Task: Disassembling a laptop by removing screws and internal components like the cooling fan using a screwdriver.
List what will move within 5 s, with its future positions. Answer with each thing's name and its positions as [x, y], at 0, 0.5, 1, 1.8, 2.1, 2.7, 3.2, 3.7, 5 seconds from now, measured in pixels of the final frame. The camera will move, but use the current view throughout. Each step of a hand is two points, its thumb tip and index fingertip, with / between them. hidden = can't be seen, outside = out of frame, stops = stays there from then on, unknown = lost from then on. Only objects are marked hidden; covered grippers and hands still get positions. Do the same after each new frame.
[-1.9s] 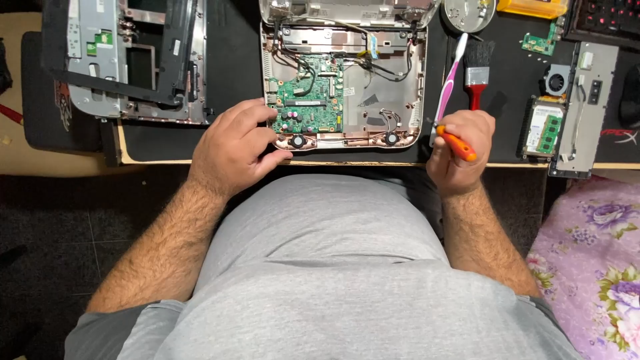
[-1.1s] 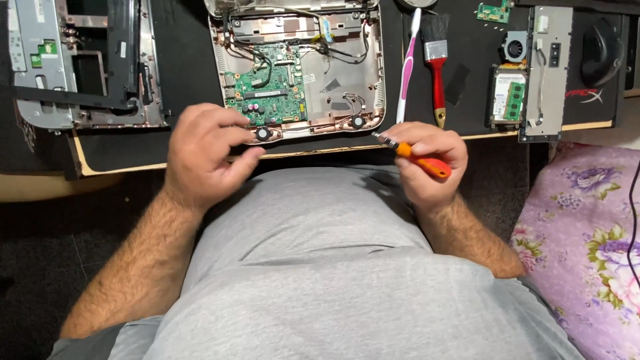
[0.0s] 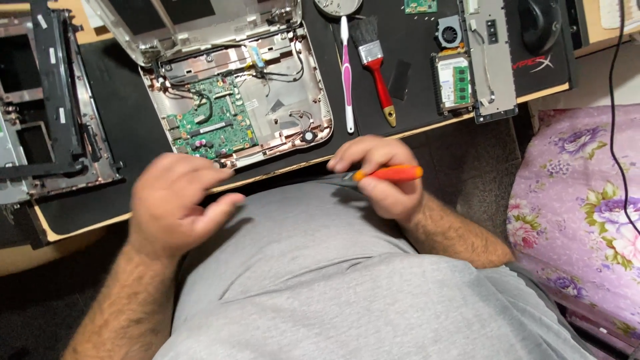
orange and red screwdriver: [380, 174] [382, 104] [422, 120] hidden hidden hidden [543, 93] [486, 9] [310, 37]
left hand: [242, 197]/[234, 174] [205, 173]/[189, 172] [199, 164]/[188, 166] [193, 165]/[185, 169] [197, 168]/[184, 172] [197, 168]/[182, 172] [196, 170]/[187, 175] [199, 173]/[189, 177] [228, 83]/[225, 50]
right hand: [358, 185]/[361, 176] [385, 112]/[381, 93] [388, 120]/[402, 132] [513, 274]/[522, 228] [423, 178]/[435, 150] outside/[596, 270] [528, 78]/[564, 80] [483, 6]/outside [328, 29]/[321, 22]

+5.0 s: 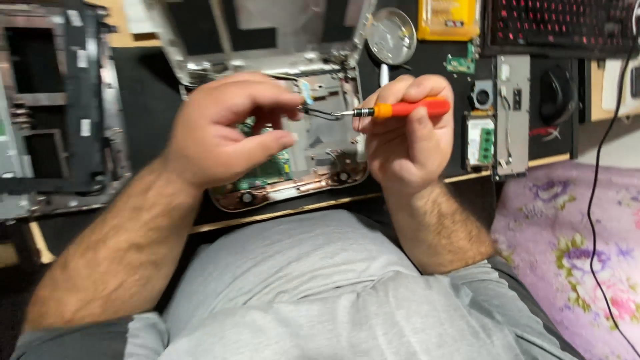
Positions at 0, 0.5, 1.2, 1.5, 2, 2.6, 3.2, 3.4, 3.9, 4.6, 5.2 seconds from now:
orange and red screwdriver: [395, 110] [346, 112] [346, 115] [353, 124] [341, 144] [337, 146] [334, 147] [331, 150] [257, 113] [237, 103] [233, 103]
left hand: [297, 135]/[301, 102] [276, 126]/[281, 96] [278, 110]/[284, 104] [280, 115]/[282, 115] [288, 121]/[286, 123] [289, 128]/[287, 129] [291, 131]/[289, 132] [291, 134]/[288, 136] [133, 30]/[152, 46] [221, 110]/[186, 65] [226, 106]/[194, 83]
right hand: [418, 109]/[408, 98] [367, 112]/[362, 99] [366, 119]/[366, 105] [369, 130]/[374, 116] [342, 149]/[354, 137] [334, 150]/[346, 141] [328, 149]/[340, 143] [319, 157]/[335, 141] [267, 117]/[260, 92] [244, 102]/[231, 82] [240, 104]/[230, 85]

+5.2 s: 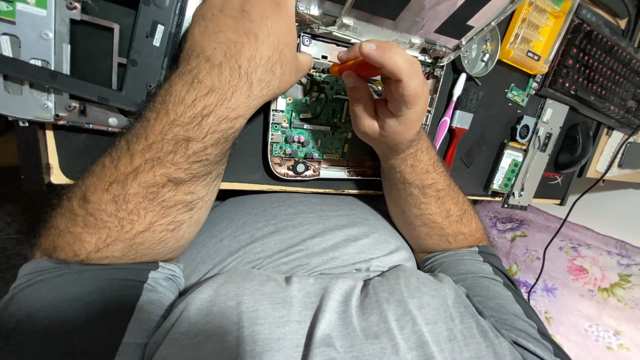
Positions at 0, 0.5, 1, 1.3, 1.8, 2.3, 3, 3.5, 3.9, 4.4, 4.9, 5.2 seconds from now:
orange and red screwdriver: [350, 68] [347, 68] [343, 69] [337, 72] [330, 67] [334, 68] [336, 62] [330, 70] [340, 65] [338, 65] [327, 74] [342, 65]
left hand: [305, 60]/[280, 22] [300, 59]/[275, 35] [302, 60]/[278, 30] [307, 62]/[277, 31] [316, 75]/outside [297, 64]/outside [303, 70]/outside [301, 65]/[283, 0] [304, 66]/[282, 1] stops
right hand: [351, 70]/[364, 48] [348, 67]/[359, 48] [344, 66]/[352, 48] [341, 71]/[348, 57] [321, 64]/[343, 65] [334, 79]/[344, 62] [338, 71]/[352, 54] [324, 70]/[341, 63] [325, 61]/[360, 63] [322, 65]/[351, 56] [331, 71]/[341, 67] [338, 64]/[363, 70]

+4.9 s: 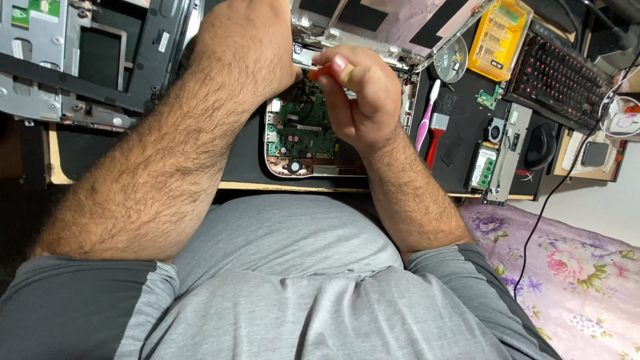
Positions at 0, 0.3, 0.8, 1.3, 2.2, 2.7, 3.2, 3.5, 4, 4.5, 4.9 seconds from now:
orange and red screwdriver: [322, 72] [335, 65] [324, 72] [329, 64] [327, 62] [325, 66] [441, 80] [532, 137] [538, 123] [524, 109] [496, 122]
left hand: [299, 74]/[276, 18] [298, 74]/[277, 17] [299, 75]/[272, 22] [298, 71]/[272, 19] [303, 77]/[273, 14] [301, 74]/[276, 10] [301, 72]/[274, 20] [302, 72]/[256, 1] [318, 25]/outside [360, 79]/[346, 54] [385, 139]/[401, 116]
right hand: [325, 70]/[335, 64] [331, 64]/[353, 69] [321, 69]/[332, 62] [327, 59]/[340, 49] [321, 63]/[340, 44] [315, 65]/[338, 51] [445, 75]/[487, 68] [540, 139]/[570, 145] [538, 121]/[564, 119] [521, 109]/[543, 103] [511, 125]/[531, 123]

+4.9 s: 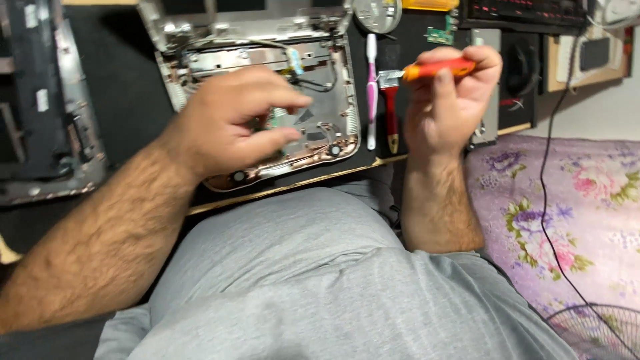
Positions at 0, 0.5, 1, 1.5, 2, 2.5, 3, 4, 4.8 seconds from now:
orange and red screwdriver: [427, 70] [348, 100] [356, 105] [350, 120] [339, 134] [310, 152] [292, 155] [283, 154] [282, 159]
left hand: [298, 131]/[309, 102] [304, 130]/[309, 109] [306, 130]/[300, 125] [308, 134]/[294, 132] [307, 132]/[296, 132] [261, 136]/[258, 118] [255, 152]/[249, 144] [256, 153]/[248, 141] [289, 173]/[274, 154]
right hand: [443, 69]/[465, 60] [366, 98]/[383, 76] [373, 108]/[398, 87] [364, 129]/[394, 107] [348, 141]/[375, 127] [315, 158]/[326, 146] [294, 159]/[299, 149] [285, 158]/[289, 146] [283, 169]/[278, 159]

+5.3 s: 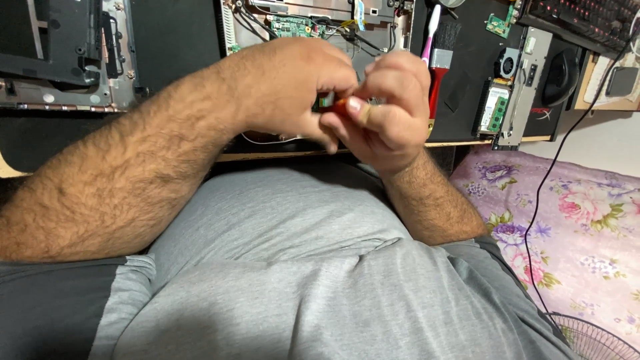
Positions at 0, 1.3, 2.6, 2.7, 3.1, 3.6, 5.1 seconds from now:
orange and red screwdriver: [341, 105] [336, 117] [323, 114] [327, 113] [325, 112] [325, 115] hidden
left hand: [336, 133]/[329, 108] [310, 65]/[328, 56] [318, 119]/[322, 114] [325, 118]/[332, 123] [333, 130]/[327, 106] [329, 128]/[327, 114] [332, 130]/[317, 111]
right hand: [325, 120]/[355, 111] [345, 121]/[350, 108] [337, 123]/[326, 115] [339, 117]/[327, 115] [337, 126]/[325, 110] [345, 123]/[331, 119] [354, 121]/[333, 117]

